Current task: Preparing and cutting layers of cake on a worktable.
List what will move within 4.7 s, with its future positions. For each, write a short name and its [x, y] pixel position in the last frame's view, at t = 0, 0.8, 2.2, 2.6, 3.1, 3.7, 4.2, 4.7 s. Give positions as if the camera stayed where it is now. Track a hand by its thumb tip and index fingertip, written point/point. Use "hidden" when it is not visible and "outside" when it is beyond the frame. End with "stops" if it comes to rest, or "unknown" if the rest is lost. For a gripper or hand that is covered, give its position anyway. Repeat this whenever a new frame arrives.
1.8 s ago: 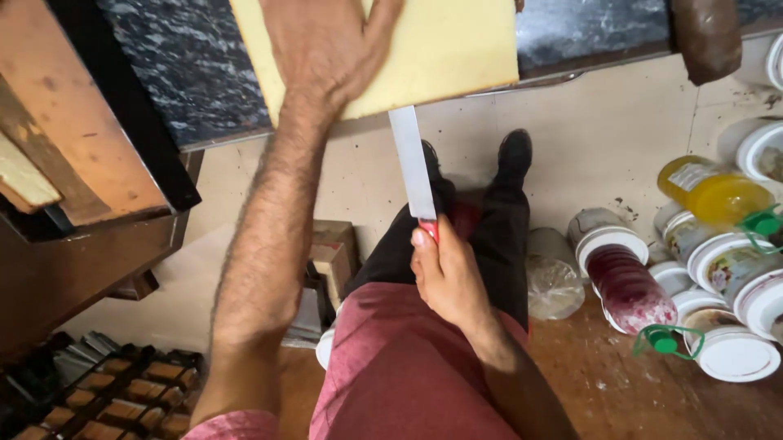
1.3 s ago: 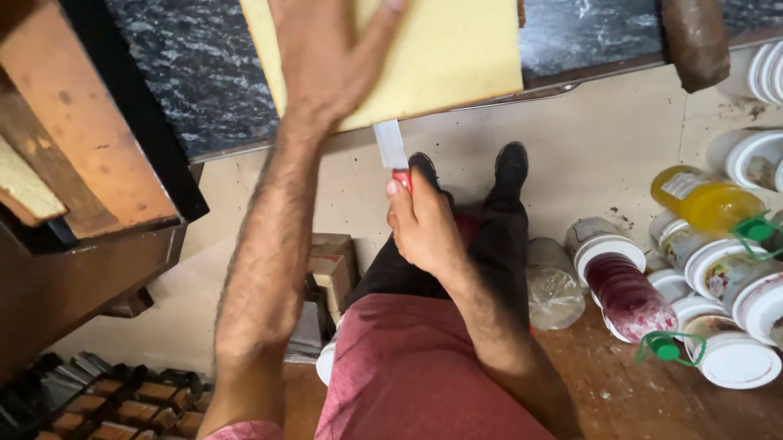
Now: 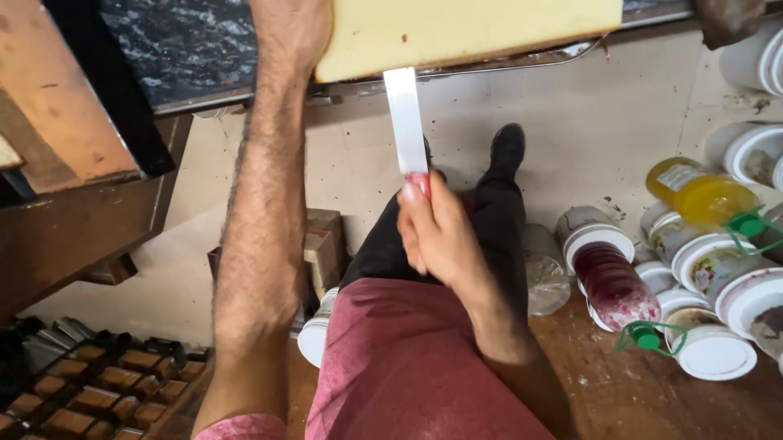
long red-handled knife: [404, 110] [373, 107] [356, 148] [442, 171] outside outside stops
square yellow cake layer: [465, 27] [471, 15] [458, 27] outside outside outside outside outside
right hand: [410, 188]/[404, 200] [377, 181]/[385, 196] [379, 232]/[381, 242] [499, 371]/[499, 364] outside outside outside outside

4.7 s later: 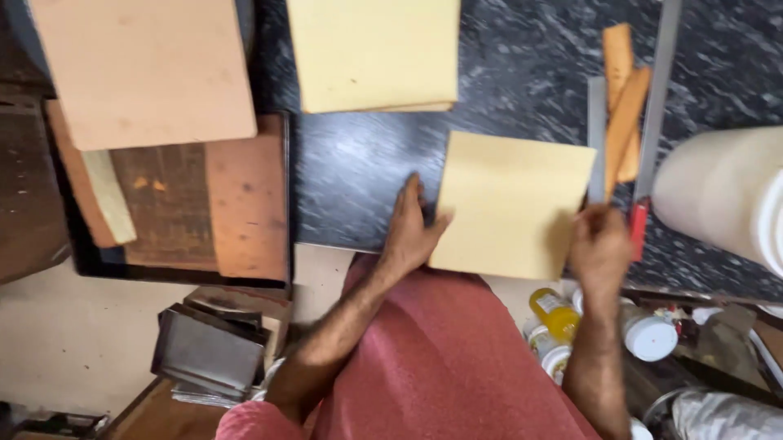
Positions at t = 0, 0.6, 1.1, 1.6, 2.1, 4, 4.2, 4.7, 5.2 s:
long red-handled knife: [655, 122] [655, 122] [655, 122] [655, 122] [655, 122] [585, 230] [612, 240] [579, 189] [544, 229]
square yellow cake layer: [511, 205] [512, 211] [378, 9] [373, 15] [374, 52] stops
square yellow cake layer: [398, 108] [398, 108] [385, 104] [374, 101] hidden hidden hidden hidden hidden
wooden-handled knife: [597, 147] [597, 147] [597, 147] [597, 147] [568, 184] hidden [668, 205] [660, 171] [657, 175]
orange cake crust strips: [625, 110] [625, 110] [625, 110] [625, 110] [625, 110] [625, 110] [625, 110] [625, 110] [414, 230]
small metal tray of scraps: hidden hidden hidden hidden hidden hidden hidden [319, 262] [383, 283]
left hand: [444, 203]/[413, 164] [469, 202]/[456, 177] [327, 39]/outside [337, 45]/[287, 10] [475, 185]/[461, 153] [310, 220]/[312, 220] [327, 210]/[329, 210] [300, 279]/[302, 283] [367, 324]/[364, 329]
right hand: [580, 208]/[587, 209] [551, 228]/[555, 199] [455, 46]/[480, 15] [432, 44]/outside [579, 268]/[607, 246] [610, 234]/[615, 235] [603, 277]/[609, 279] [608, 273]/[635, 252] [582, 312]/[575, 295]

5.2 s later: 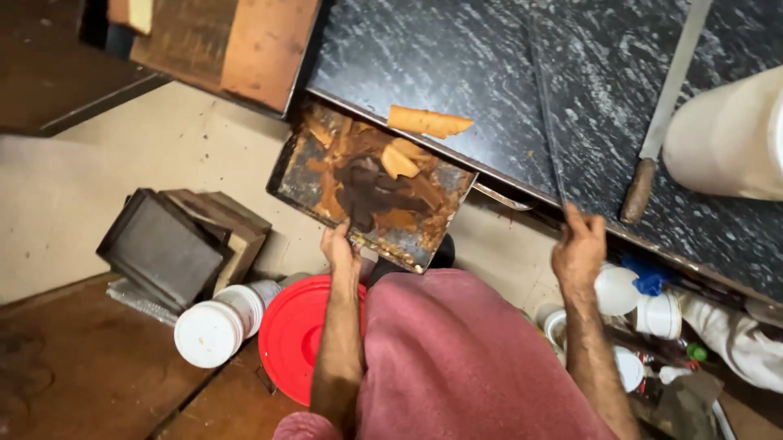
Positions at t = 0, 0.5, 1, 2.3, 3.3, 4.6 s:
long red-handled knife: [549, 128] [451, 220] [565, 97] [510, 26] stops
orange cake crust strips: [418, 137] [348, 146] hidden hidden hidden hidden
small metal tray of scraps: [372, 183] [332, 175] [338, 129] hidden hidden hidden
black baking tray: [208, 43] [208, 43] [208, 43] [208, 43] [208, 43] [308, 363]
thick cake offcut strip: [131, 13] [131, 13] [131, 13] outside hidden hidden
left hand: [343, 220]/[338, 224] [314, 202]/[308, 205] [285, 108]/[281, 105] outside [139, 35]/[109, 66] [345, 342]/[341, 326]
right hand: [565, 228]/[563, 204] [516, 266]/[486, 236] [515, 207]/[534, 178] [376, 133]/[378, 110] [393, 164]/[397, 143] [446, 239]/[434, 221]

